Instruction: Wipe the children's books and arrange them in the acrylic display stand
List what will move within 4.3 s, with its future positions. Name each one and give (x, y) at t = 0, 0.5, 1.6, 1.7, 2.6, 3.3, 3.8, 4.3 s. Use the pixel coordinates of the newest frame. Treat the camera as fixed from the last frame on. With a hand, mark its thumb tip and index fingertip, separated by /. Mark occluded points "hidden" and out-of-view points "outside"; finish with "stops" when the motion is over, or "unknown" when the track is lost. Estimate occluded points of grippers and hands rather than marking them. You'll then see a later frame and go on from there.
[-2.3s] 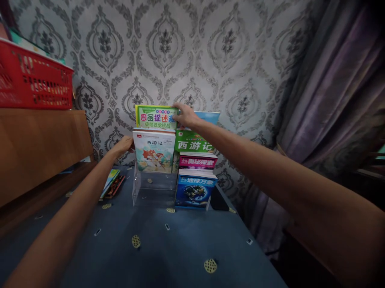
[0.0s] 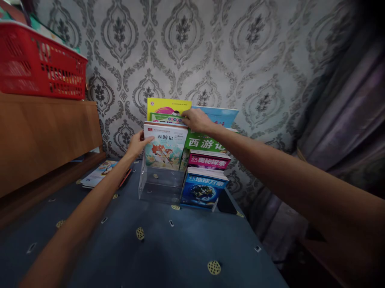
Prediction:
left hand: (153, 138)/(150, 135) (155, 127)/(154, 127) (154, 127)/(153, 128) unknown
right hand: (183, 120)/(180, 120) (183, 122)/(180, 125) (184, 119)/(181, 124) (184, 115)/(182, 123) (181, 134)/(179, 131) (180, 136)/(168, 124) (179, 136)/(168, 123) (176, 135)/(167, 121)

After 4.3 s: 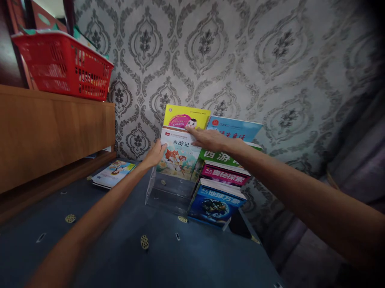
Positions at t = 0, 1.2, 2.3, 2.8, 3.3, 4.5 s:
light blue book with a girl on the cover: (113, 173) (113, 173) (113, 173) (116, 173) (115, 173) (109, 204)
left hand: (165, 145)/(164, 146) (164, 141)/(163, 141) (161, 145)/(160, 139) (130, 181)/(123, 174) (121, 185)/(117, 179) (118, 220)/(118, 218)
right hand: (191, 143)/(183, 129) (191, 144)/(184, 128) (214, 157)/(203, 153) unknown

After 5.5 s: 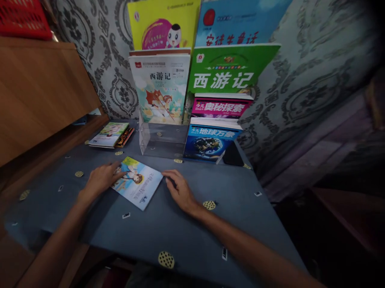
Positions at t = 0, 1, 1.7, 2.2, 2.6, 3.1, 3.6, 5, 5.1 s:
light blue book with a girl on the cover: (136, 181) (203, 196) (198, 199) (202, 196) (205, 205) (217, 219) (217, 216) stops
left hand: (125, 171)/(120, 167) (179, 198)/(179, 187) (175, 187)/(184, 180) (180, 180)/(185, 177) (182, 193)/(182, 190) (200, 216)/(195, 218) (195, 184)/(199, 180) stops
right hand: (167, 179)/(159, 175) (220, 179)/(213, 175) (218, 189)/(214, 175) (223, 184)/(219, 176) (239, 190)/(230, 183) (223, 188)/(212, 180) (218, 183)/(207, 176) (234, 192)/(225, 185) (235, 191)/(225, 182)

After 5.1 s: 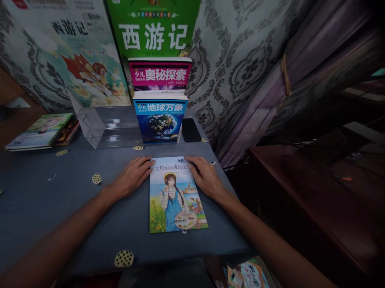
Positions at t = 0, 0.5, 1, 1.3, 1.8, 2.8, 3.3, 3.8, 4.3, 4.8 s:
light blue book with a girl on the cover: (176, 193) (175, 192) (163, 189) (156, 193) (148, 188) (148, 189) (149, 195) (151, 185) stops
left hand: (151, 169)/(155, 163) (173, 223)/(178, 188) (145, 214)/(163, 193) (154, 201)/(151, 184) (178, 194)/(176, 188) (179, 193)/(174, 188) (137, 186)/(148, 177) (141, 199)/(145, 182) (150, 219)/(158, 200) (135, 215)/(155, 207)
right hand: (190, 165)/(182, 158) (190, 163)/(182, 157) (194, 161)/(187, 156) (192, 163)/(183, 160) (192, 166)/(183, 164) (201, 170)/(190, 165) (185, 182)/(177, 177) (178, 162)/(172, 151) (175, 161)/(169, 152) (176, 201)/(166, 192)

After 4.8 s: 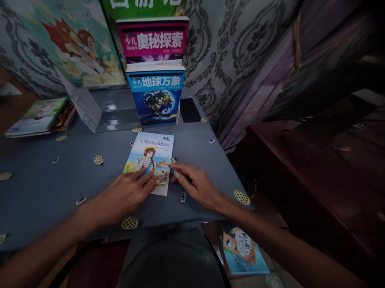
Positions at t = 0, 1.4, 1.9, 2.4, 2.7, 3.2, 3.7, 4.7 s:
light blue book with a girl on the cover: (149, 162) (148, 164) (149, 163) (149, 153) (151, 152) (150, 153) (150, 153) (140, 145)
left hand: (138, 189)/(157, 181) (144, 147)/(143, 139) (143, 144)/(146, 138) (134, 136)/(136, 131) (132, 137)/(139, 136) (142, 153)/(148, 142) (143, 153)/(147, 142) (133, 147)/(136, 127)
right hand: (175, 173)/(166, 166) (166, 149)/(161, 142) (164, 150)/(163, 136) (161, 149)/(157, 145) (164, 147)/(159, 143) (164, 147)/(159, 147) (164, 148)/(160, 148) (156, 140)/(152, 140)

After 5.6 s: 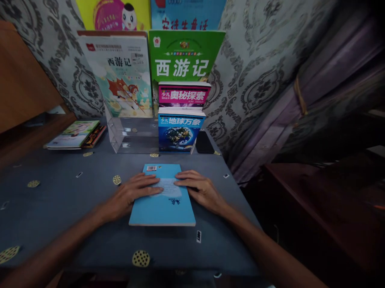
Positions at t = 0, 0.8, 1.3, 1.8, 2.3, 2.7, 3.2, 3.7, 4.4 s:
light blue book with a girl on the cover: (162, 193) (160, 198) (158, 198) (158, 189) (150, 161) (149, 155) (141, 144) (120, 92) (122, 106)
left hand: (150, 201)/(162, 189) (145, 207)/(160, 199) (145, 207)/(159, 195) (143, 194)/(153, 183) (139, 163)/(138, 156) (137, 164)/(135, 154) (124, 147)/(126, 138) (97, 104)/(99, 97) (107, 113)/(108, 107)
right hand: (183, 186)/(171, 184) (151, 180)/(148, 169) (164, 230)/(158, 196) (180, 203)/(170, 185) (165, 168)/(163, 171) (163, 160)/(161, 161) (154, 150)/(152, 151) (138, 106)/(138, 105) (137, 110)/(136, 106)

